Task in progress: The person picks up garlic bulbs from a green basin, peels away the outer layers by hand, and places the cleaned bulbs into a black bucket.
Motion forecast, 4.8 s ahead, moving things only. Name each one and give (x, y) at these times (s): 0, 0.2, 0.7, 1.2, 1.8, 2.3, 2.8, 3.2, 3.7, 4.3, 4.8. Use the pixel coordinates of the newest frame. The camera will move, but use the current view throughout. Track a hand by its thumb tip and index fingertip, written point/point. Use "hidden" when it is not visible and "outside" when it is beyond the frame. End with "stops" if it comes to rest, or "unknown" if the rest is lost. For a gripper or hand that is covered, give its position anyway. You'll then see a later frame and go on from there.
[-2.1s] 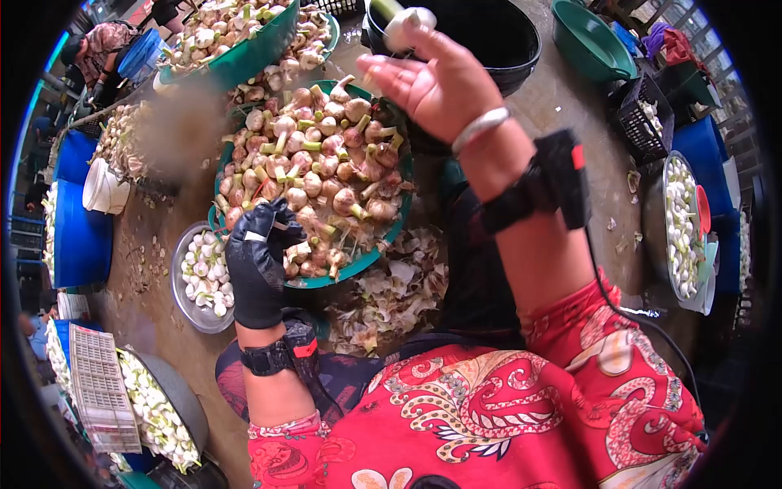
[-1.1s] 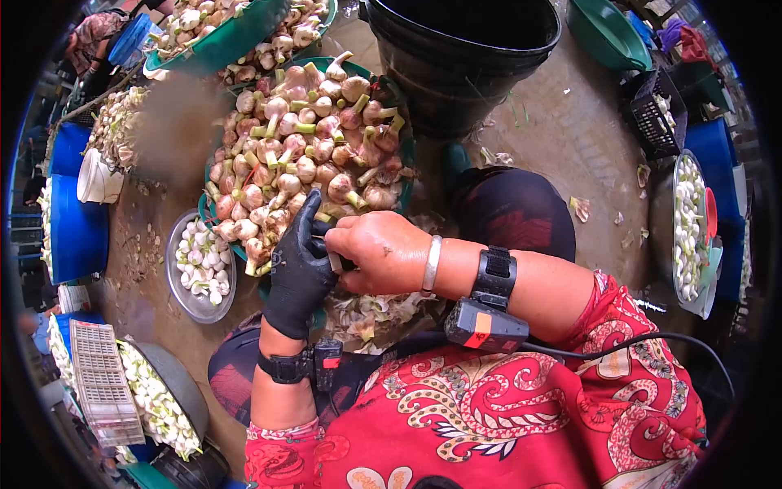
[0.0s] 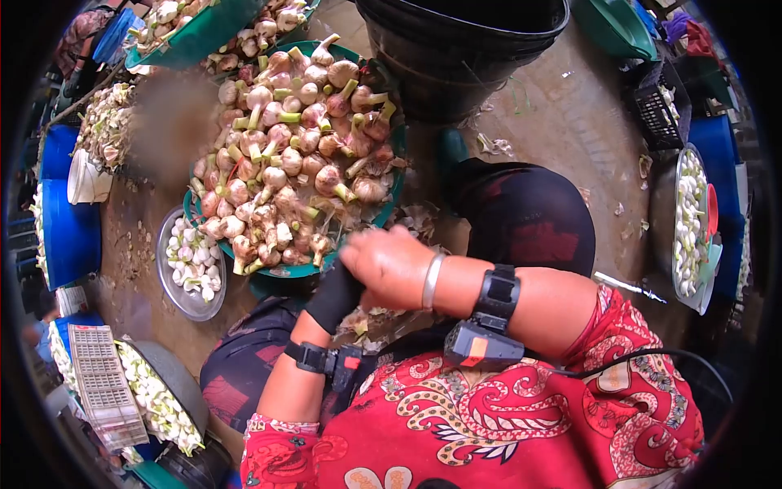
small garlic bulb: hidden hidden (305, 215) (275, 202) (286, 245) (254, 217) (154, 271) hidden hidden hidden hidden
garlic bulb with long stem: hidden hidden hidden hidden hidden hidden hidden hidden (267, 197) (271, 202) (279, 214)
left hand: (377, 279)/(380, 251) (327, 258)/(315, 233) (287, 238)/(287, 212) (259, 225)/(261, 196) (261, 232)/(252, 193) (242, 234)/(252, 214) (151, 263)/(140, 255) (283, 248)/(269, 218) (210, 236)/(229, 205) (241, 223)/(249, 206) (246, 228)/(249, 208)
right hand: (371, 292)/(359, 267) (348, 192)/(344, 171) (314, 240)/(289, 193) (267, 235)/(261, 180) (270, 211)/(277, 253) (259, 191)/(276, 208) (337, 243)/(322, 237) (310, 200)/(319, 196) (284, 230)/(251, 170) (267, 217)/(264, 179) (279, 201)/(270, 190)

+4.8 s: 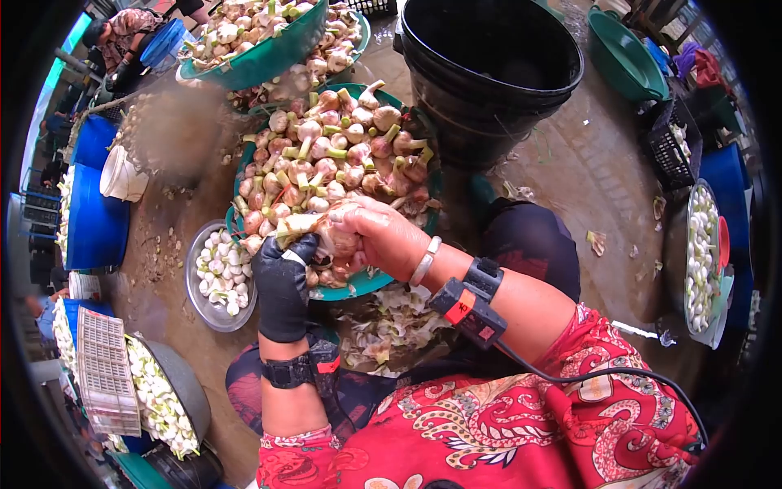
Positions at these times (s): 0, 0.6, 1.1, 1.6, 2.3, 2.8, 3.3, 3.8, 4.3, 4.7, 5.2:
garlic bulb with long stem: (337, 232) (348, 228) (314, 243) (329, 240) (319, 244) (331, 233) (342, 210) (340, 228) (356, 211) (366, 263) (361, 226)
left hand: (306, 240)/(311, 224) (309, 252)/(303, 212) (276, 236)/(286, 223) (295, 237)/(292, 219) (288, 238)/(285, 224) (280, 240)/(281, 214) (303, 225)/(314, 203) (312, 240)/(310, 216) (321, 240)/(319, 219) (309, 254)/(311, 233) (331, 250)/(339, 222)
right hand: (341, 220)/(330, 211) (342, 252)/(339, 212) (337, 252)/(336, 235) (339, 246)/(336, 225) (354, 273)/(352, 267) (342, 250)/(321, 214) (350, 240)/(325, 186) (345, 213)/(338, 212) (340, 240)/(354, 180) (390, 270)/(346, 273) (356, 219)/(349, 193)

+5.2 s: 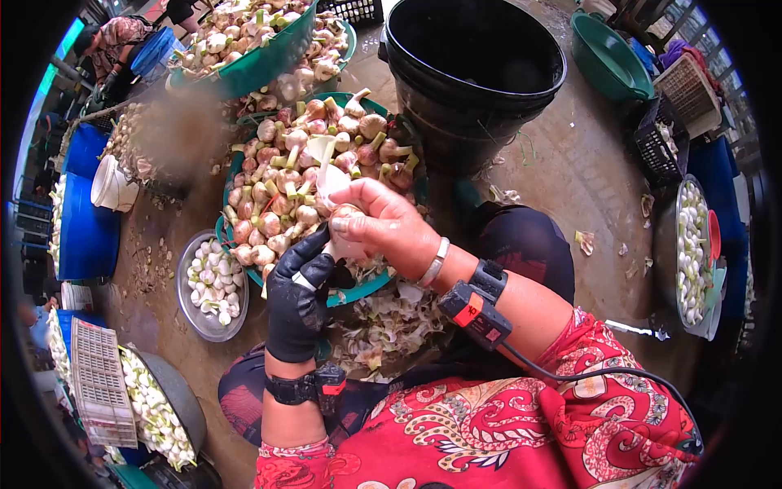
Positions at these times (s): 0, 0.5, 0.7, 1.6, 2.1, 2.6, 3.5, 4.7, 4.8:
garlic bulb with long stem: (347, 232) (347, 64) hidden hidden hidden hidden hidden hidden hidden
garlic bulb with green stem: hidden hidden hidden (333, 207) (320, 221) (329, 231) (338, 255) (331, 253) (334, 261)
left hand: (318, 256)/(325, 228) (279, 153)/(296, 124) (326, 218)/(325, 200) (305, 256)/(316, 237) (300, 239)/(302, 218) (295, 241)/(298, 216) (302, 252)/(306, 246) (311, 240)/(309, 227) (319, 244)/(317, 232)
right hand: (342, 225)/(335, 200) (389, 309)/(391, 303) (393, 290)/(393, 285) (345, 229)/(335, 185) (309, 262)/(316, 199) (322, 226)/(318, 225) (321, 230)/(312, 233) (343, 257)/(341, 246) (343, 265)/(348, 256)

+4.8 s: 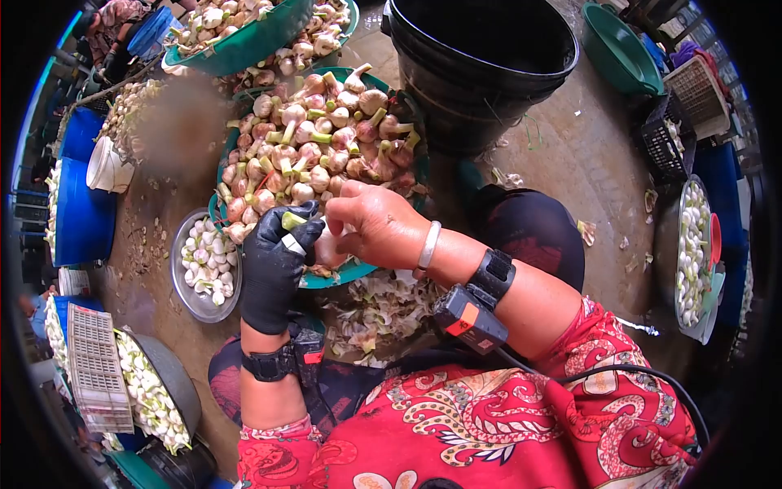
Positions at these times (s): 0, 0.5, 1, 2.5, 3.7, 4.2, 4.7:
garlic bulb with green stem: (328, 242) (264, 220) hidden hidden hidden hidden hidden
garlic bulb with green stem: hidden hidden hidden (323, 208) (340, 218) (332, 206) (276, 197)
left hand: (311, 223)/(309, 210) (227, 220)/(247, 207) (331, 193)/(330, 174) (291, 204)/(302, 193) (294, 225)/(296, 208) (300, 226)/(298, 195) (261, 226)/(254, 203)
right hand: (336, 246)/(342, 236) (384, 239)/(386, 232) (386, 232)/(389, 230) (332, 233)/(310, 170) (341, 212)/(317, 209) (330, 215)/(326, 177) (360, 281)/(365, 268)

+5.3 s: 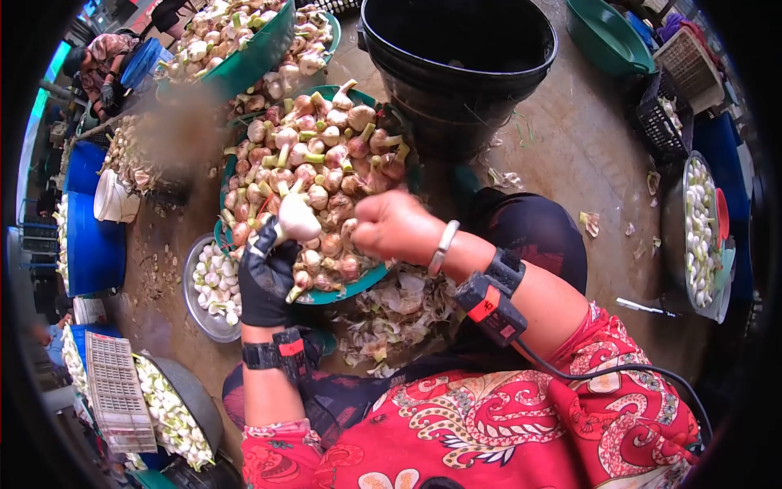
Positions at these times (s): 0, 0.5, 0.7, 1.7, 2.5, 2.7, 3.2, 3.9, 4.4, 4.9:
garlic bulb with green stem: (353, 230) (353, 230) (348, 230) (315, 231) (329, 224) (328, 269) (325, 232) (304, 227) hidden hidden
large garlic bulb: (383, 231) (383, 231) hidden hidden hidden hidden hidden hidden (387, 225) (345, 211)
left hand: (266, 224)/(278, 208) (364, 249)/(366, 233) (367, 235)/(361, 219) (277, 252)/(284, 237) (286, 251)/(289, 238) (293, 260)/(296, 242) (291, 254)/(288, 234) (304, 255)/(292, 233) (374, 232)/(365, 220) (325, 233)/(325, 209)
right hand: (361, 236)/(365, 242) (394, 291)/(389, 283) (380, 254)/(378, 238) (300, 259)/(293, 214) (312, 258)/(315, 214) (315, 262)/(306, 269) (310, 238)/(312, 206) (338, 250)/(343, 243) (396, 138)/(393, 140) (349, 218)/(346, 174)

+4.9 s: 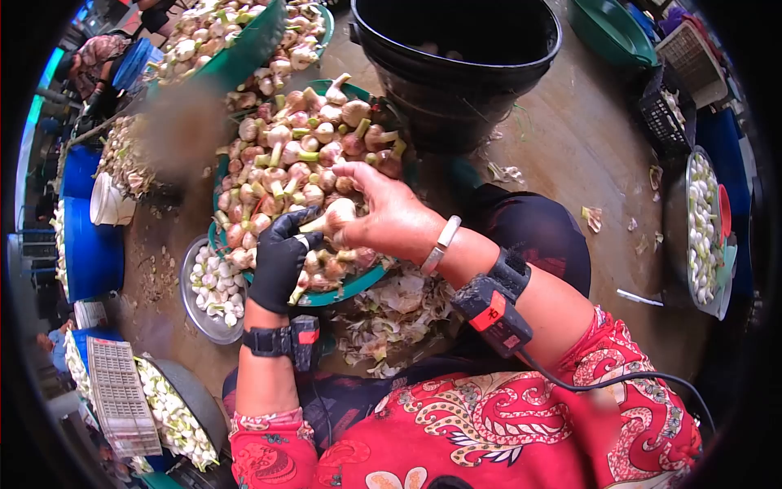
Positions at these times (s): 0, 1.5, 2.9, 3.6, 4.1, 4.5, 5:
large garlic bulb: (338, 216) (301, 232) (296, 270) (251, 228) (324, 229) (310, 239) (319, 172)
left hand: (318, 238)/(318, 213) (278, 255)/(284, 242) (276, 272)/(280, 254) (223, 245)/(234, 225) (277, 240)/(302, 231) (276, 243)/(303, 245) (268, 185)/(291, 168)
right hand: (342, 226)/(338, 177) (294, 257)/(289, 198) (304, 246)/(303, 242) (417, 115)/(399, 102) (340, 258)/(362, 234) (406, 158)/(415, 168) (368, 203)/(373, 212)

